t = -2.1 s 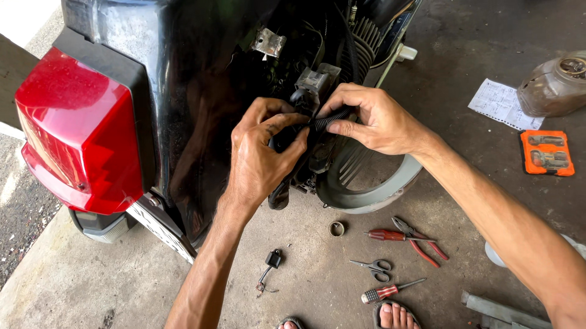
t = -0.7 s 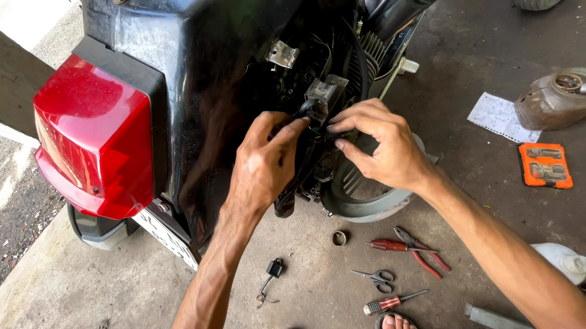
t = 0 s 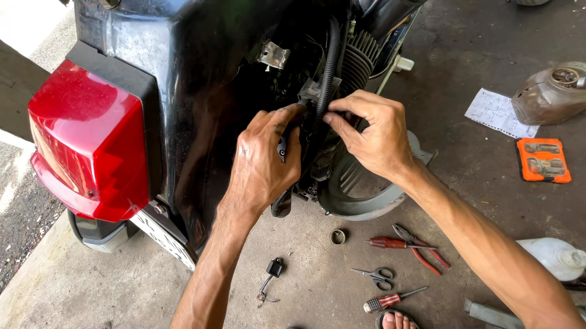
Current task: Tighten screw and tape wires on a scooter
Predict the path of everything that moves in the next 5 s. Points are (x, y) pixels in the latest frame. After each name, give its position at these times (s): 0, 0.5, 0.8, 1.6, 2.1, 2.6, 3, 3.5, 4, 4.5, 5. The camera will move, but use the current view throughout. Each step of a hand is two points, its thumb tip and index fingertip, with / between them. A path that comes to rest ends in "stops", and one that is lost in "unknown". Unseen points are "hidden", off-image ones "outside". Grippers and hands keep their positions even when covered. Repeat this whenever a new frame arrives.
black corrugated wire conduit: (330, 69) (328, 76) (333, 75) (342, 80) (338, 79) (339, 76) (340, 75) (335, 75) (332, 79) (344, 81) (344, 80)
left hand: (295, 129)/(306, 108) (313, 139)/(304, 106) (310, 133)/(300, 115) (312, 136)/(304, 117) (309, 132)/(302, 112) (310, 131)/(303, 110) (315, 141)/(303, 110) (312, 141)/(306, 121) stops
right hand: (326, 111)/(324, 108) (313, 128)/(314, 120) (324, 118)/(325, 117) (323, 129)/(325, 110) (322, 125)/(325, 102) (320, 121)/(329, 103) (321, 123)/(330, 102) (319, 130)/(325, 100) (318, 132)/(328, 101) (320, 132)/(326, 127) (325, 136)/(327, 126)

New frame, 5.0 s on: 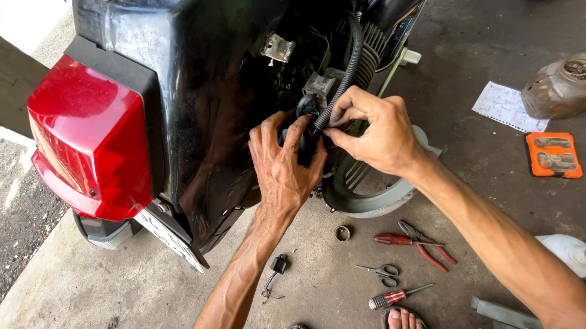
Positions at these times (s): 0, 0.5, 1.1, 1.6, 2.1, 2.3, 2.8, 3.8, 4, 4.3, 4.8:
black corrugated wire conduit: (349, 73) (352, 75) (348, 74) (351, 73) (355, 96) stops
smooth black rubber hose: hidden hidden hidden (310, 166) (310, 166) (310, 166) (310, 166) (354, 117) (355, 112) (377, 97) (268, 100)
left hand: (316, 139)/(308, 119) (319, 134)/(308, 120) (316, 150)/(308, 119) (310, 173)/(291, 141) (287, 260)/(283, 263) (291, 237)/(281, 234) (313, 185)/(306, 175) (318, 178)/(313, 170) (315, 171)/(310, 167) (318, 181)/(311, 171) (256, 173)/(246, 171)
right hand: (330, 131)/(332, 121) (341, 131)/(339, 118) (319, 130)/(333, 115) (317, 142)/(337, 116) (375, 243)/(390, 270) (334, 281)/(347, 290) (335, 297)/(351, 305) (367, 56)/(360, 58) (353, 40)/(347, 36) (407, 41)/(410, 39) (294, 34)/(313, 44)

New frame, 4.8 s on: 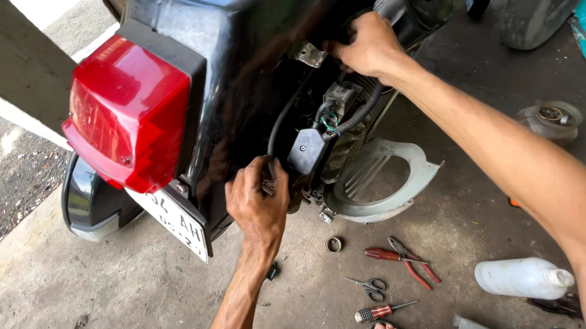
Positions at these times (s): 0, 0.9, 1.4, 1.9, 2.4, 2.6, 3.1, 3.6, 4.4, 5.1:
smooth black rubber hose: (291, 101) (302, 143) stops
small silver metal bracket: (326, 217) (326, 217) (326, 217) (326, 217) (326, 217) (326, 217) (376, 215) (443, 213) (354, 233) (352, 232)
left hand: (277, 163)/(268, 160) (262, 272)/(259, 264) (284, 258)/(280, 251) (299, 253)/(296, 244) (308, 274)/(300, 252) (309, 275)/(299, 253) (308, 273)/(299, 251) (308, 277)/(299, 253) (301, 285)/(301, 280) (283, 259)/(280, 255)
right hand: (324, 45)/(340, 56) (347, 293)/(365, 291) (368, 249)/(369, 243) (374, 262)/(365, 248) (365, 253)/(361, 245) (356, 234)/(346, 226) (362, 233)/(359, 227) (413, 236)/(416, 234) (386, 230)/(386, 224) (378, 240)/(373, 231)

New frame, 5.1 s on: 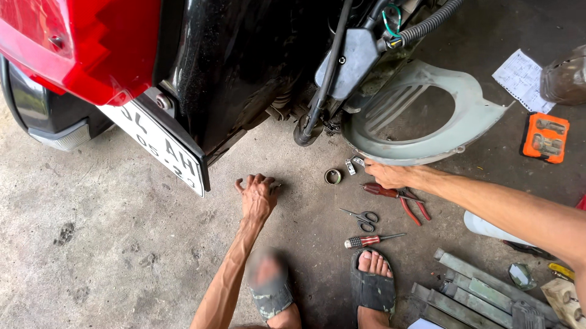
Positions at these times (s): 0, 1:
left hand: (276, 188)/(273, 183) (335, 205)/(334, 191)
right hand: (378, 176)/(375, 167) (336, 200)/(334, 198)

